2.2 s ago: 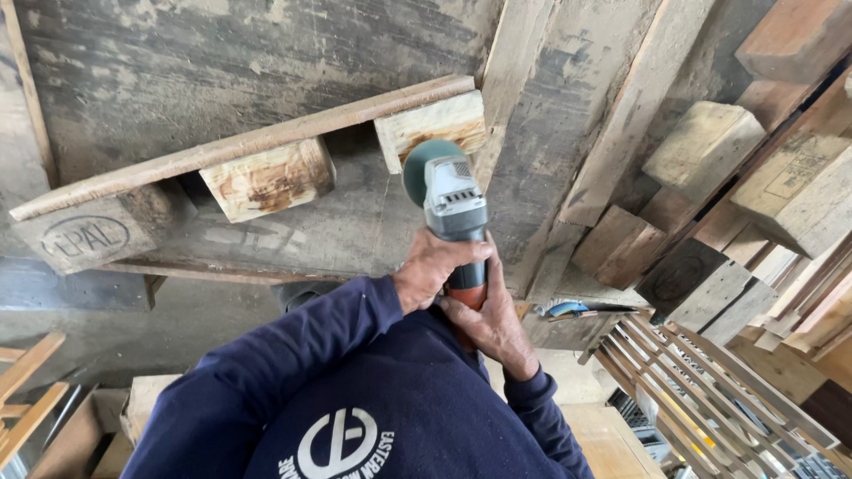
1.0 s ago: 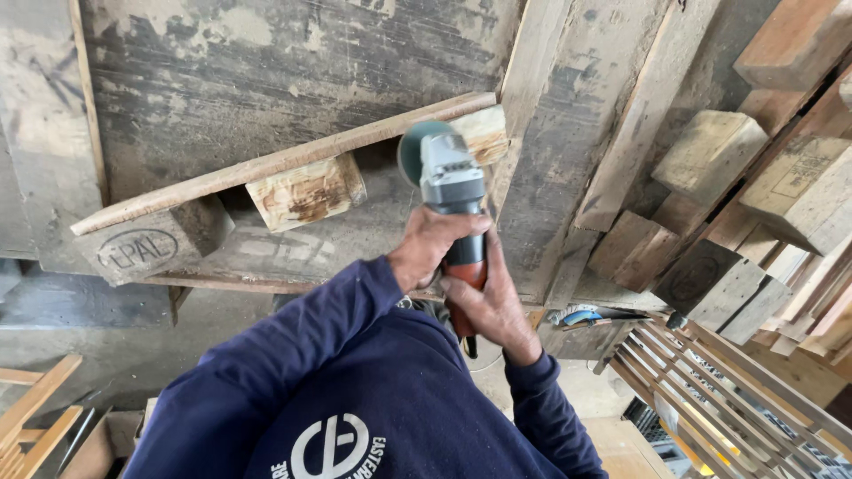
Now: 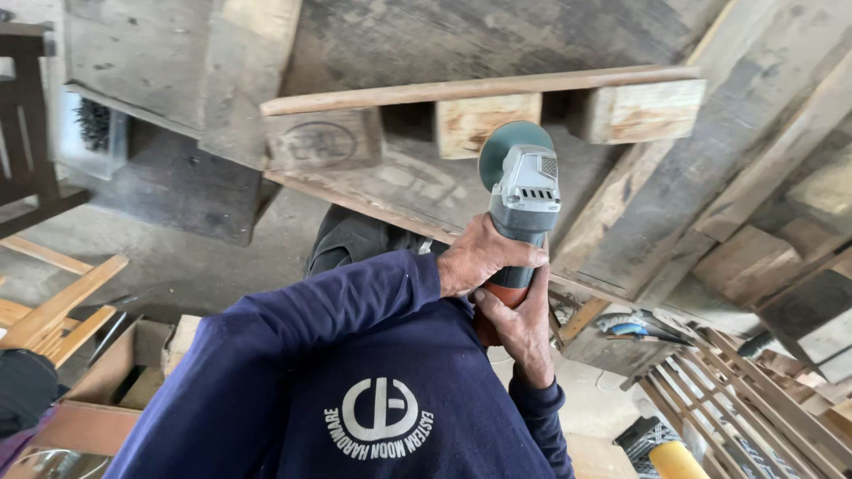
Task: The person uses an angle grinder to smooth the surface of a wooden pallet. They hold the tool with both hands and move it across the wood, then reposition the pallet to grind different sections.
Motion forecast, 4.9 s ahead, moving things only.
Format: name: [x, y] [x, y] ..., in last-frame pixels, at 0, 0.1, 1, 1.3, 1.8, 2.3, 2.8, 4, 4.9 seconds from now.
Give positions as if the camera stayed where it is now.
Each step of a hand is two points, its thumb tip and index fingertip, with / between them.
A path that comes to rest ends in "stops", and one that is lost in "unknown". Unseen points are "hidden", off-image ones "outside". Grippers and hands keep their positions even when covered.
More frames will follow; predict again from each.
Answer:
grey and orange angle grinder: [520, 222] [483, 216] [360, 256] [391, 256] [416, 220] [419, 220] [415, 213] [405, 204] [410, 221]
left hand: [540, 259]/[538, 245] [502, 256]/[503, 237] [384, 289]/[387, 273] [418, 274]/[416, 271] [442, 235]/[444, 241] [448, 235]/[453, 242] [444, 230]/[447, 239] [433, 223]/[437, 232] [437, 233]/[439, 235]
right hand: [480, 289]/[518, 250] [445, 284]/[492, 236] [349, 332]/[380, 269] [373, 325]/[403, 269] [425, 281]/[434, 229] [435, 283]/[445, 230] [429, 274]/[436, 226] [414, 270]/[424, 221] [419, 282]/[428, 230]

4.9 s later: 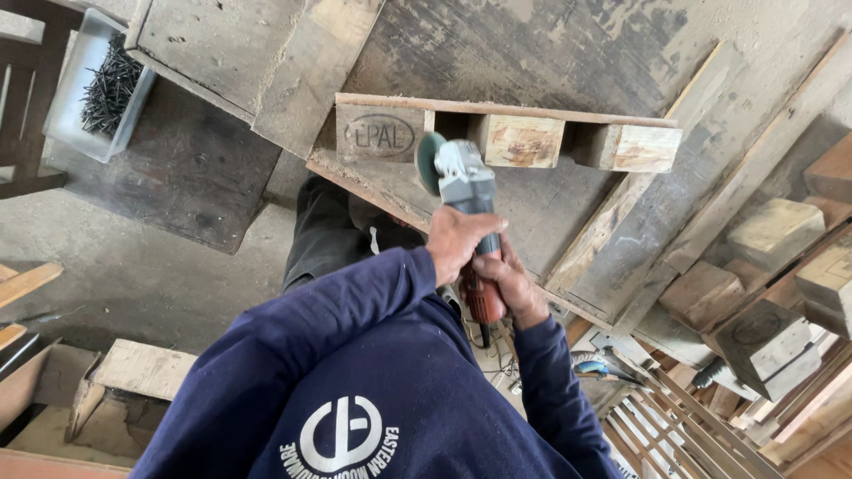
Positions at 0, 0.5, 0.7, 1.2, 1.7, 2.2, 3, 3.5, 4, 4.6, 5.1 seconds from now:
grey and orange angle grinder: [471, 208] [466, 226] [468, 225] [472, 212] [472, 233] [384, 222] [388, 213] [426, 215] [359, 213] [420, 223] [407, 220]
left hand: [499, 218]/[497, 222] [494, 241]/[492, 245] [495, 241]/[491, 243] [500, 231]/[499, 239] [497, 253]/[492, 249] [410, 239]/[410, 225] [411, 233]/[413, 221] [445, 236]/[448, 222] [382, 233]/[385, 216] [441, 247]/[443, 232] [430, 241]/[432, 225]
right hand: [478, 262]/[479, 222] [469, 283]/[470, 247] [469, 279]/[472, 245] [475, 269]/[471, 238] [467, 293]/[474, 252] [382, 288]/[417, 219] [376, 274]/[421, 212] [401, 270]/[453, 217] [360, 279]/[396, 210] [402, 283]/[450, 227] [395, 281]/[441, 220]

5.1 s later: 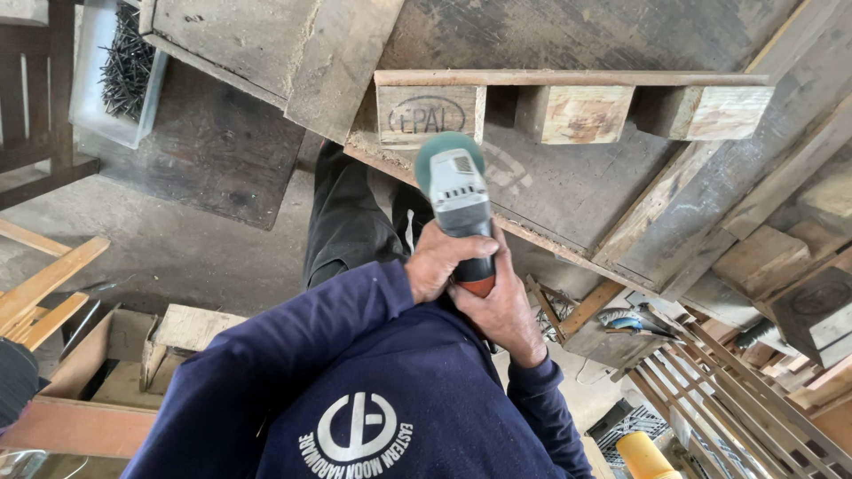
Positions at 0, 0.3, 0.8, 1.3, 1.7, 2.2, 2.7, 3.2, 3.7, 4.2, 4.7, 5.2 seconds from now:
grey and orange angle grinder: [463, 220] [423, 211] [443, 208] [463, 207] [486, 207] [485, 203] [437, 198] [435, 194] [436, 205] [436, 183] [435, 199] [443, 186]
left hand: [491, 245]/[490, 223] [451, 232]/[451, 214] [471, 232]/[472, 215] [492, 235]/[493, 221] [513, 235]/[514, 219] [509, 234]/[512, 221] [463, 229]/[467, 215] [462, 225]/[465, 212] [465, 225]/[469, 206] [463, 217]/[466, 213] [465, 216]/[467, 208] [466, 223]/[470, 217]
right hand: [453, 286]/[498, 216] [427, 284]/[462, 204] [437, 280]/[481, 208] [451, 277]/[497, 208] [466, 277]/[516, 212] [455, 270]/[509, 212] [422, 274]/[474, 204] [416, 274]/[469, 207] [415, 277]/[474, 204] [427, 269]/[466, 220] [423, 265]/[473, 206] [423, 263]/[477, 213]

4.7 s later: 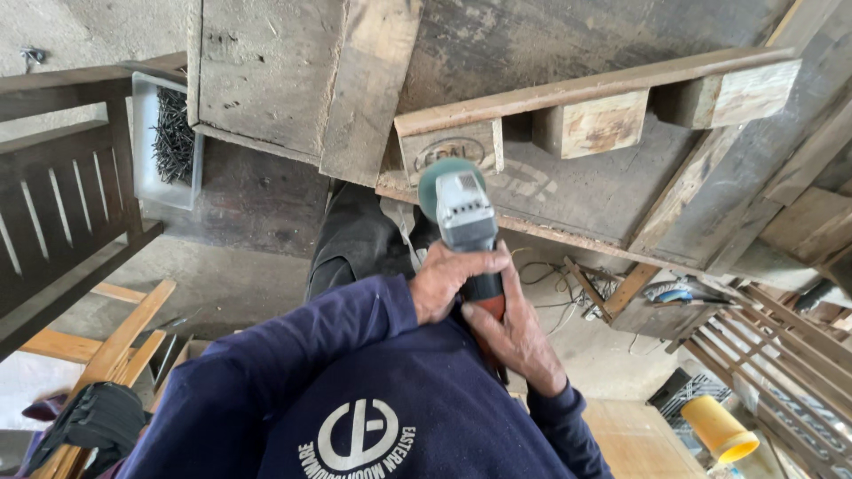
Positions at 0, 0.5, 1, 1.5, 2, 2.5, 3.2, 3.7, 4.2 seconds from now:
grey and orange angle grinder: [469, 236] [474, 222] [469, 233] [490, 218] [494, 232] [505, 211] [504, 216] [458, 214] [510, 196]
left hand: [499, 250]/[499, 238] [501, 256]/[504, 246] [501, 254]/[501, 242] [524, 252]/[527, 241] [530, 248]/[529, 231] [536, 247]/[539, 228] [534, 242]/[534, 223] [490, 238]/[492, 218] [540, 221]/[539, 203]
right hand: [467, 299]/[505, 235] [467, 297]/[509, 241] [469, 301]/[504, 236] [504, 297]/[528, 233] [502, 294]/[529, 226] [505, 287]/[546, 223] [497, 282]/[541, 214] [468, 285]/[499, 209] [504, 266]/[546, 196]

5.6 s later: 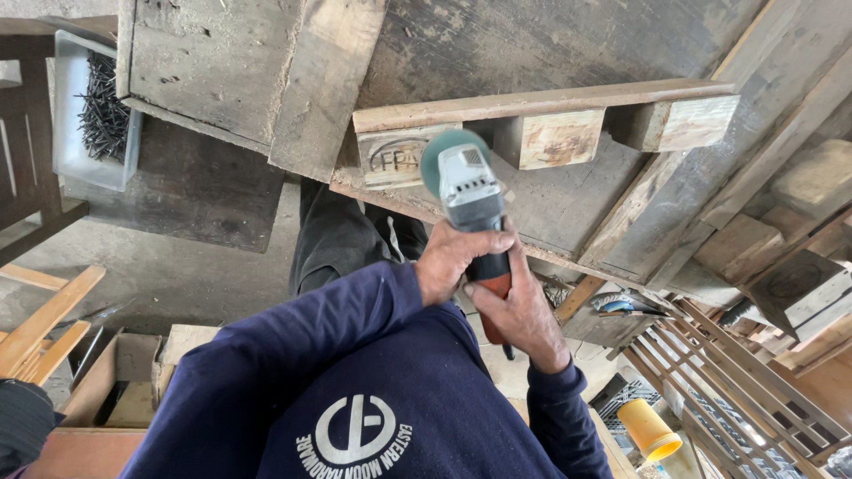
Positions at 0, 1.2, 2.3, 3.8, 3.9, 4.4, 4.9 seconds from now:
grey and orange angle grinder: [475, 212] [468, 237] [446, 221] [433, 233] [435, 227] [500, 210] [500, 201]
left hand: [505, 239]/[506, 223] [503, 262]/[500, 246] [475, 255]/[477, 245] [464, 254]/[465, 237] [465, 257]/[468, 241] [525, 238]/[528, 219] [524, 233]/[527, 205]
right hand: [471, 285]/[513, 219] [466, 307]/[497, 243] [436, 298]/[473, 242] [433, 299]/[470, 229] [433, 298]/[468, 229] [484, 278]/[533, 212] [507, 267]/[540, 198]

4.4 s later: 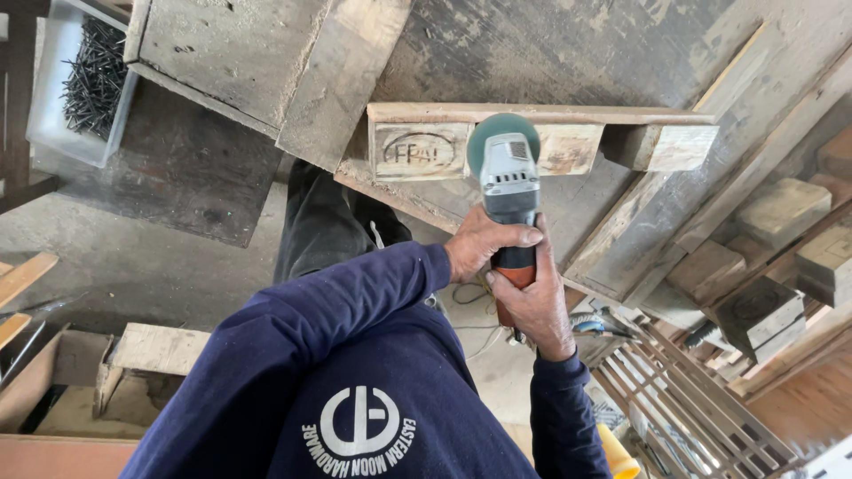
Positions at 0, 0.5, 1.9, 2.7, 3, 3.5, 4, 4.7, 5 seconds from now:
grey and orange angle grinder: [511, 206] [510, 199] [457, 194] [414, 231] [405, 239] [403, 222] [408, 229] [420, 226] [429, 220]
left hand: [535, 234]/[536, 217] [534, 229]/[535, 204] [483, 218]/[485, 197] [445, 250]/[447, 232] [439, 256]/[442, 240] [433, 255]/[439, 244] [439, 248]/[442, 235] [449, 240]/[454, 228] [457, 238]/[461, 224]
right hand: [492, 271]/[542, 210] [511, 264]/[546, 200] [460, 266]/[491, 189] [420, 301]/[446, 235] [410, 308]/[442, 234] [414, 306]/[442, 242] [416, 302]/[440, 243] [422, 291]/[456, 222] [427, 286]/[462, 218]

